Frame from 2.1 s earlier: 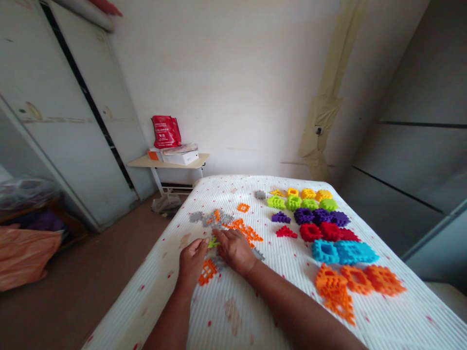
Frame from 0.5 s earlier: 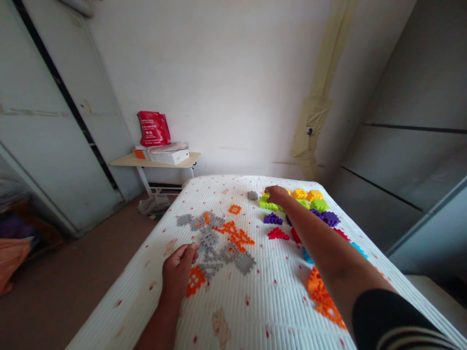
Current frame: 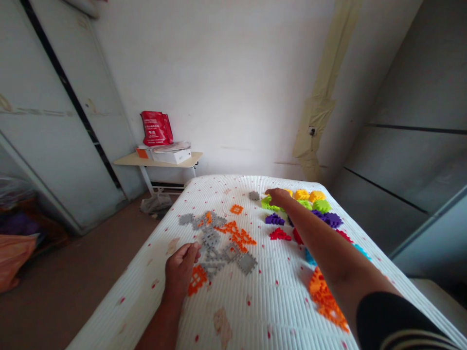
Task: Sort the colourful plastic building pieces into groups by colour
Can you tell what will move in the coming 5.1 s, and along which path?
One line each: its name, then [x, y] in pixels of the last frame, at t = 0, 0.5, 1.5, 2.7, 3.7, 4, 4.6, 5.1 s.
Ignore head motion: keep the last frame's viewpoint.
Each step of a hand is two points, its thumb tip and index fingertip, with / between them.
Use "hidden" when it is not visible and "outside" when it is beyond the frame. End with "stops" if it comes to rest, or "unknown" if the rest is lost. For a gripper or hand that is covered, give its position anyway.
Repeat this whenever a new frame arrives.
orange square piece: [236, 209] [236, 208] [233, 266] [226, 268] [231, 267] [281, 262] [360, 284] [398, 282]
left hand: [198, 244]/[201, 248] [196, 244]/[199, 248] [223, 261]/[225, 259] [206, 249]/[206, 255] [200, 248]/[200, 249] [201, 249]/[200, 250] [205, 251]/[203, 252] unknown
right hand: [268, 200]/[267, 194] [236, 212]/[237, 205] [231, 264]/[231, 266] [226, 281]/[223, 255] [227, 281]/[226, 254] [276, 276]/[269, 251] [364, 293]/[345, 272] [405, 290]/[384, 269]

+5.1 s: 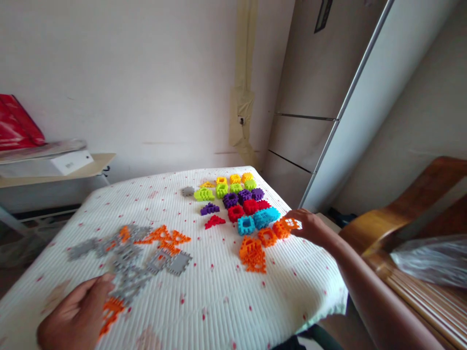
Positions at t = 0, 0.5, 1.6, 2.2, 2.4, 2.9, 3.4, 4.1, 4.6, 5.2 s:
orange triangle piece: [255, 261] [255, 261] [255, 261] [252, 263] [251, 261] [254, 263] [257, 262] [255, 235] [256, 237] [262, 236]
right hand: [294, 228]/[283, 219] [289, 230]/[277, 222] [267, 275]/[254, 258] [262, 278]/[251, 264] [257, 267]/[249, 261] [258, 265]/[249, 258] [260, 265]/[255, 256] [252, 240]/[248, 235] [248, 246]/[243, 240] [251, 244]/[248, 227]

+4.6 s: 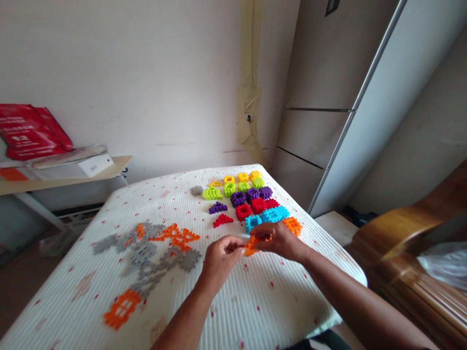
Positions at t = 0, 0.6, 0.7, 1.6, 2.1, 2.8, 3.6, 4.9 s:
orange triangle piece: [264, 237] [270, 236] [270, 239] [263, 239] [258, 242] [256, 244] stops
orange triangle piece: [187, 236] [187, 236] [187, 236] [187, 236] [187, 236] [187, 236] [187, 236] [197, 242]
left hand: [243, 250]/[244, 246] [243, 247]/[241, 245] [243, 245]/[240, 244] [248, 245]/[248, 249] [250, 248]/[250, 250] [245, 253]/[251, 245] [244, 254]/[250, 242] [194, 244]/[196, 235]
right hand: [255, 246]/[251, 240] [259, 244]/[255, 227] [260, 245]/[256, 230] [264, 239]/[263, 242] [264, 241]/[264, 245] [266, 243]/[263, 244] [266, 245]/[261, 235] [231, 272]/[223, 269]

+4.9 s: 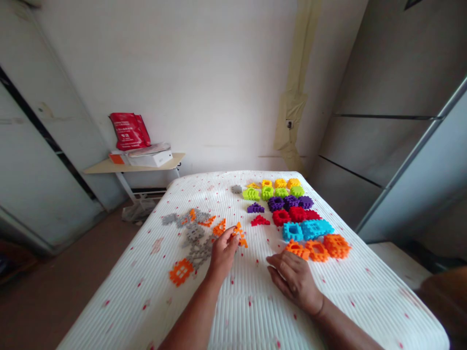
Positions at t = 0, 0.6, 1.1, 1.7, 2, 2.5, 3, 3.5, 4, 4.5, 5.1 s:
orange triangle piece: [239, 234] [261, 273] [271, 266] [310, 252] [310, 254] [307, 255] [299, 254] stops
orange triangle piece: [220, 227] [220, 227] [220, 227] [220, 227] [220, 227] [220, 227] [225, 226] [230, 228] [232, 228] stops
left hand: [237, 235]/[237, 228] [263, 267]/[259, 240] [267, 264]/[261, 240] [265, 260]/[265, 248] [266, 260]/[266, 249] [266, 261]/[267, 250] [229, 238]/[228, 230] [231, 240]/[230, 236] [230, 245]/[235, 239] [230, 243]/[234, 243] [234, 241]/[235, 234]
right hand: [273, 269]/[266, 264] [273, 269]/[265, 267] [285, 273]/[278, 270] [307, 248]/[303, 249] [306, 249]/[303, 251] [305, 250]/[303, 251] [309, 251]/[304, 247] [306, 253]/[302, 251] stops

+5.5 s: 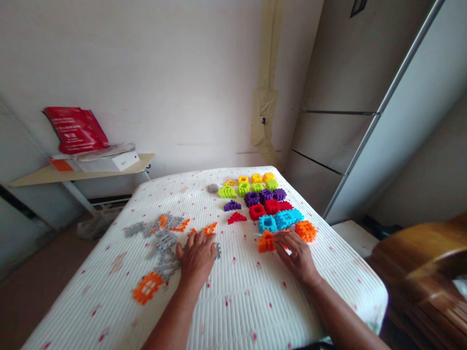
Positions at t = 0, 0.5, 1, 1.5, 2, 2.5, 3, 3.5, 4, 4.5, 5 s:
orange triangle piece: [209, 229] [206, 228] [213, 235] [219, 236] [220, 238] [221, 237] [241, 246] [243, 251] [230, 254] [232, 267] [233, 266]
left hand: [212, 244]/[215, 236] [207, 241]/[212, 235] [209, 242]/[211, 232] [212, 244]/[213, 239] [215, 245]/[215, 244] [215, 245]/[216, 242] [232, 258]/[238, 252] [234, 260]/[238, 256] [226, 251]/[221, 243] [234, 255]/[229, 253] [239, 261]/[232, 254]
right hand: [278, 243]/[274, 244] [278, 243]/[274, 244] [280, 243]/[275, 243] [280, 244]/[274, 244] [279, 244]/[274, 244] [279, 244]/[274, 244] [265, 263]/[259, 246] [261, 257]/[253, 241] [250, 266]/[237, 260] [251, 259]/[242, 252] [247, 267]/[241, 266]

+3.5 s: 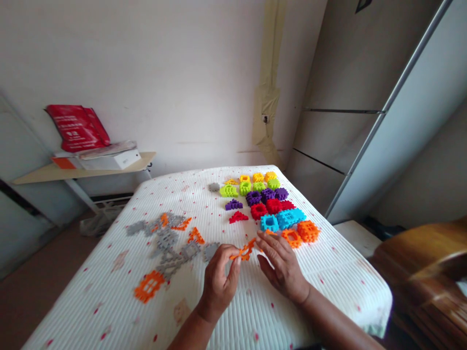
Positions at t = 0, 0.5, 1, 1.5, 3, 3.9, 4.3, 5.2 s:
orange triangle piece: [246, 251] [233, 254] [235, 266] [235, 266] [241, 258] [243, 259] [246, 263] [256, 242]
left hand: [236, 260]/[240, 256] [227, 251]/[222, 242] [236, 255]/[231, 253] [241, 261]/[234, 254] [238, 259]/[239, 253] [238, 259]/[241, 256] [239, 260]/[242, 260] [234, 256]/[237, 251]
right hand: [264, 257]/[256, 241] [252, 266]/[239, 260] [253, 259]/[244, 251] [249, 267]/[243, 266] [250, 266]/[243, 261] [250, 267]/[243, 262] [249, 268]/[243, 262] [262, 248]/[258, 242]

